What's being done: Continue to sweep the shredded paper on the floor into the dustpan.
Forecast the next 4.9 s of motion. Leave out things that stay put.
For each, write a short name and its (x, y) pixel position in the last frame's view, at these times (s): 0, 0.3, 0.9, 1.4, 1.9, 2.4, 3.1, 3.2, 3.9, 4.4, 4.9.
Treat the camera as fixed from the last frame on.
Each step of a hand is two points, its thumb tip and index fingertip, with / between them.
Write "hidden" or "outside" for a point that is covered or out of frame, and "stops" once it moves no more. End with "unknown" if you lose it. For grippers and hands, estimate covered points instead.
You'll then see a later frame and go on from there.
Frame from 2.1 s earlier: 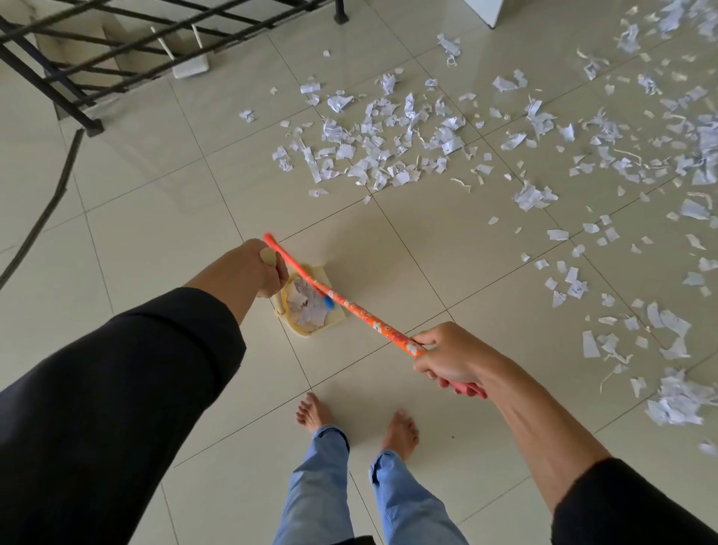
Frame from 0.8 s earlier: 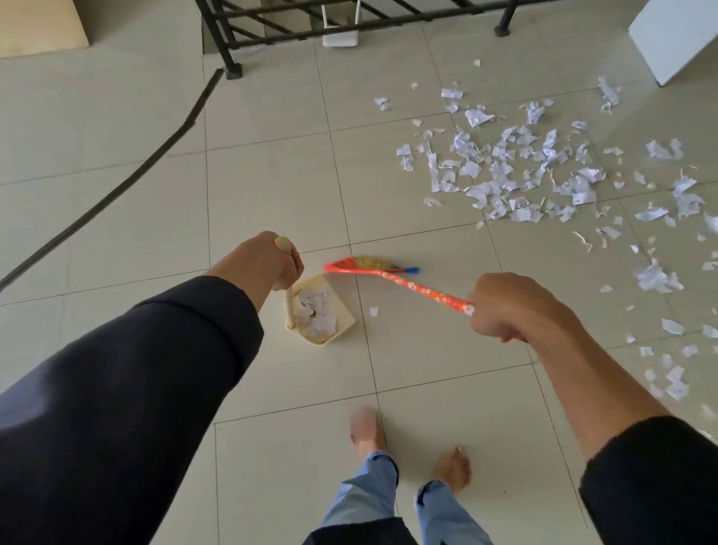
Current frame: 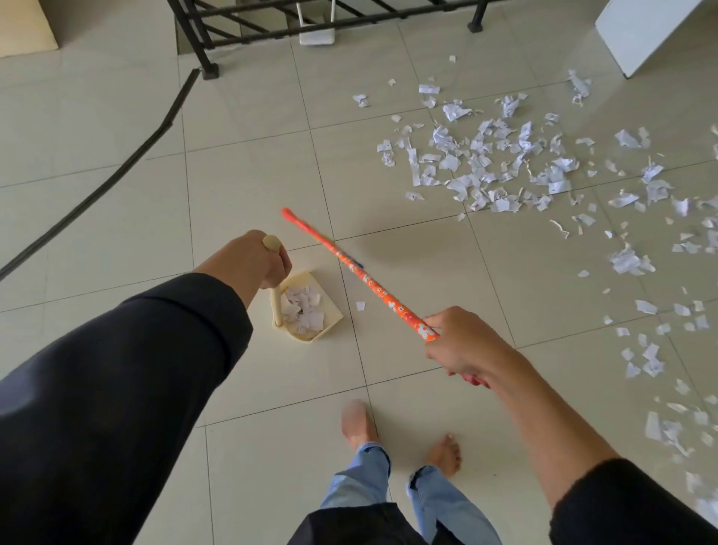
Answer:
orange-handled broom: (361, 274) (354, 311) (428, 296) (425, 339) (406, 393) (438, 363) (395, 403) (400, 394) (399, 451) (377, 451) outside
cream long-handled dustpan: (306, 312) (308, 315) (334, 358) (343, 373) (351, 383) hidden hidden hidden hidden (336, 510) outside
small bunch of shredded paper: (302, 313) (303, 316) (327, 356) (337, 374) (345, 386) hidden hidden hidden hidden (332, 502) outside
right hand: (441, 347)/(426, 343) (438, 364)/(422, 354) (503, 365)/(495, 366) (521, 415)/(498, 403) (508, 448)/(475, 415) (517, 430)/(514, 434) (502, 447)/(469, 423) (502, 444)/(470, 416) (508, 479)/(470, 459) (470, 486)/(457, 485) outside

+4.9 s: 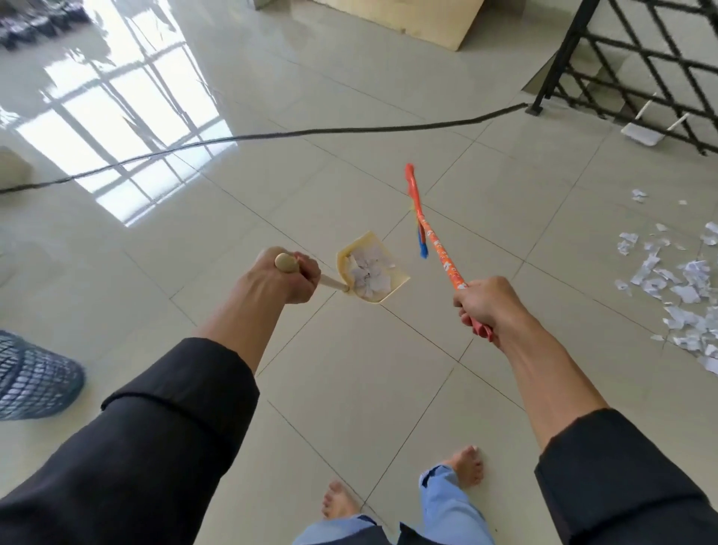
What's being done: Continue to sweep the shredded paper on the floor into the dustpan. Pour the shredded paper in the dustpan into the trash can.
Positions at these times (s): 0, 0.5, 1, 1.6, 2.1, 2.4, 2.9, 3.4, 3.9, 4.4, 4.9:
orange-handled broom: (435, 243) (201, 235) outside outside outside outside outside (300, 133) (563, 208) outside outside
cream long-handled dustpan: (371, 270) (107, 271) outside outside outside outside outside (236, 109) (547, 128) outside outside
small bunch of shredded paper: (369, 272) (113, 274) outside outside outside outside hidden hidden hidden hidden hidden
left hand: (303, 270)/(298, 256) (35, 312)/(2, 304) outside outside outside outside outside (216, 141)/(225, 138) (508, 144)/(513, 145) outside outside
right hand: (461, 304)/(455, 303) (249, 296)/(246, 296) (52, 274)/(49, 279) outside outside outside (15, 254)/(14, 259) (317, 187)/(313, 187) (546, 252)/(547, 246) (708, 345)/(701, 330) outside

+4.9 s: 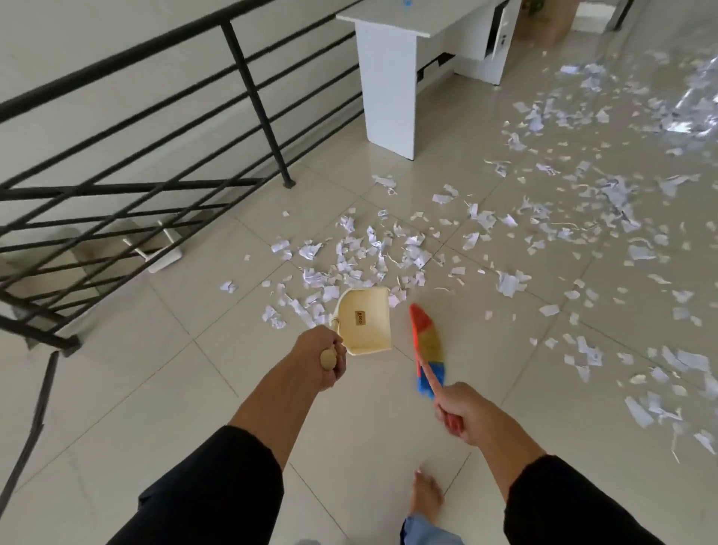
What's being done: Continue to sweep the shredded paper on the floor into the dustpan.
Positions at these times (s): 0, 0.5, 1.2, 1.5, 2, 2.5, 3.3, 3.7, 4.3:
orange-handled broom: (427, 366) (400, 251) (335, 222) (320, 230) (310, 195) (269, 193) (256, 264) (282, 290) (276, 299)
cream long-handled dustpan: (363, 320) (295, 254) (252, 211) (248, 207) (239, 196) (210, 211) (189, 312) (219, 344) (249, 350)
larger bunch of shredded paper: (348, 270) (348, 270) (276, 247) (280, 242) (288, 220) (275, 218) (268, 264) (281, 290) (285, 302)
left hand: (336, 350)/(340, 340) (294, 270)/(296, 261) (247, 223)/(248, 214) (238, 219)/(237, 209) (232, 204)/(227, 199) (209, 222)/(203, 216) (181, 330)/(173, 323) (195, 371)/(185, 370) (226, 384)/(222, 382)
right hand: (441, 403)/(440, 411) (437, 302)/(431, 310) (370, 245)/(370, 253) (354, 240)/(359, 244) (343, 196)/(342, 203) (313, 193)/(315, 196) (290, 260)/(284, 262) (298, 282)/(294, 283) (286, 298)/(275, 298)

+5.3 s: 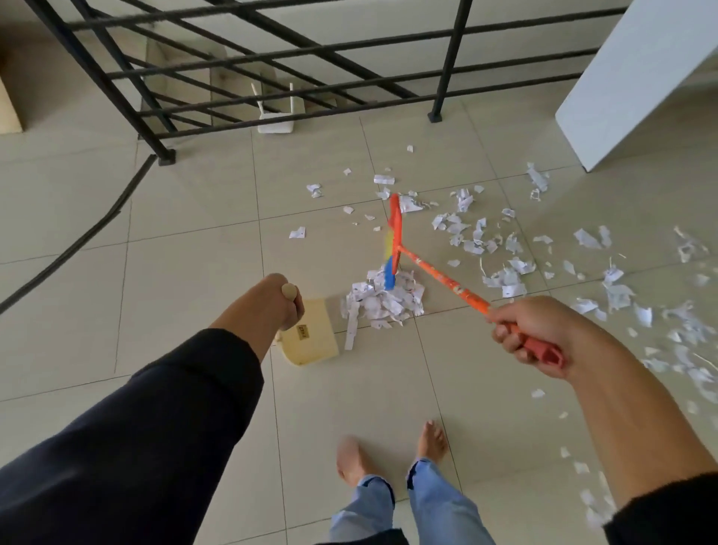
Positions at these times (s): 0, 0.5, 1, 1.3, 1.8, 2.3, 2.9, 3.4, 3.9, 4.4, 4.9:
orange-handled broom: (438, 274) (424, 313) (412, 325) (390, 326) (368, 347) (349, 348) (297, 311) (323, 339) (387, 289) (386, 324) (382, 342)
cream long-handled dustpan: (307, 331) (314, 328) (320, 324) (314, 327) (308, 335) (301, 341) (278, 380) (279, 417) (298, 395) (313, 377) (317, 372)
larger bunch of shredded paper: (384, 300) (374, 302) (367, 306) (347, 325) (332, 332) (305, 342) (279, 376) (279, 411) (296, 393) (309, 379) (313, 372)
right hand: (491, 317)/(484, 319) (491, 368)/(488, 371) (450, 376)/(451, 382) (467, 379)/(458, 374) (418, 408)/(415, 411) (407, 418)/(408, 420) (352, 350)/(350, 353) (337, 353)/(329, 344) (434, 324)/(431, 328) (463, 337)/(457, 342) (454, 366)/(452, 371)

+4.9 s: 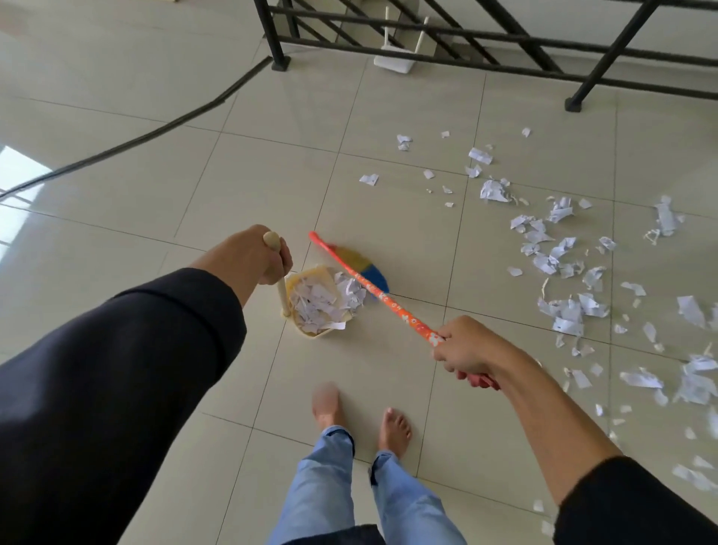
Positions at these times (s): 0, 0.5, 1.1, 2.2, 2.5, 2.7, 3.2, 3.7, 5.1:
orange-handled broom: (386, 299) (379, 302) (379, 285) (304, 385) (275, 364) (236, 369) (174, 419) (249, 428) (272, 412)
cream long-handled dustpan: (316, 301) (317, 305) (304, 327) (273, 384) (236, 421) (205, 460) (159, 532) outside (220, 439)
larger bunch of shredded paper: (317, 303) (318, 306) (299, 330) (270, 392) (231, 427) (200, 468) (157, 541) outside (218, 441)
left hand: (267, 239)/(275, 245) (273, 249)/(279, 255) (234, 292)/(233, 291) (212, 344)/(216, 350) (148, 431)/(140, 430) (106, 498)/(102, 489) outside outside (157, 385)/(167, 386)
right hand: (447, 355)/(445, 359) (429, 367)/(425, 372) (452, 354)/(447, 361) (399, 446)/(396, 452) (352, 411)/(345, 411) (287, 398)/(282, 403) (230, 445)/(225, 453) (273, 453)/(267, 452) (338, 480)/(334, 487)

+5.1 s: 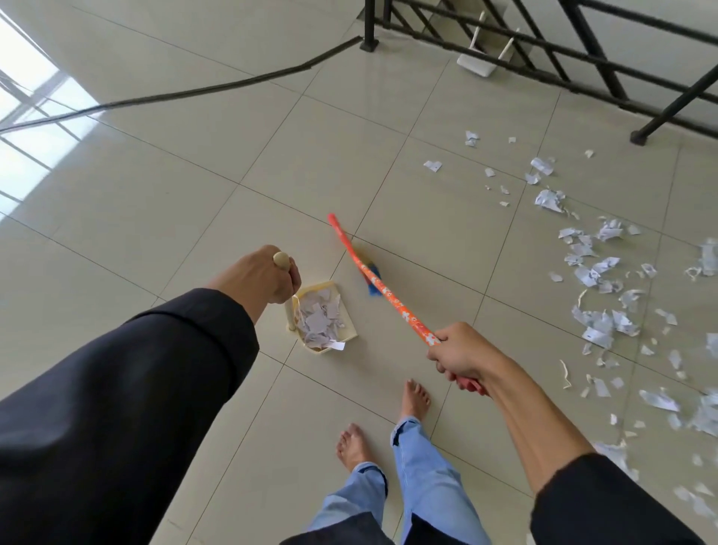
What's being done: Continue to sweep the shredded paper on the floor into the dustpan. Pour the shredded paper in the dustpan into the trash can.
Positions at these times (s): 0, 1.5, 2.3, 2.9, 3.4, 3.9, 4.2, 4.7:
orange-handled broom: (387, 293) (29, 152) outside outside outside outside outside outside
cream long-handled dustpan: (321, 318) outside outside outside outside outside outside outside
larger bunch of shredded paper: (320, 319) outside outside outside outside outside outside outside
left hand: (282, 258)/(287, 262) outside outside outside outside outside outside outside
right hand: (438, 357)/(435, 360) (118, 214)/(116, 218) outside outside outside outside outside outside

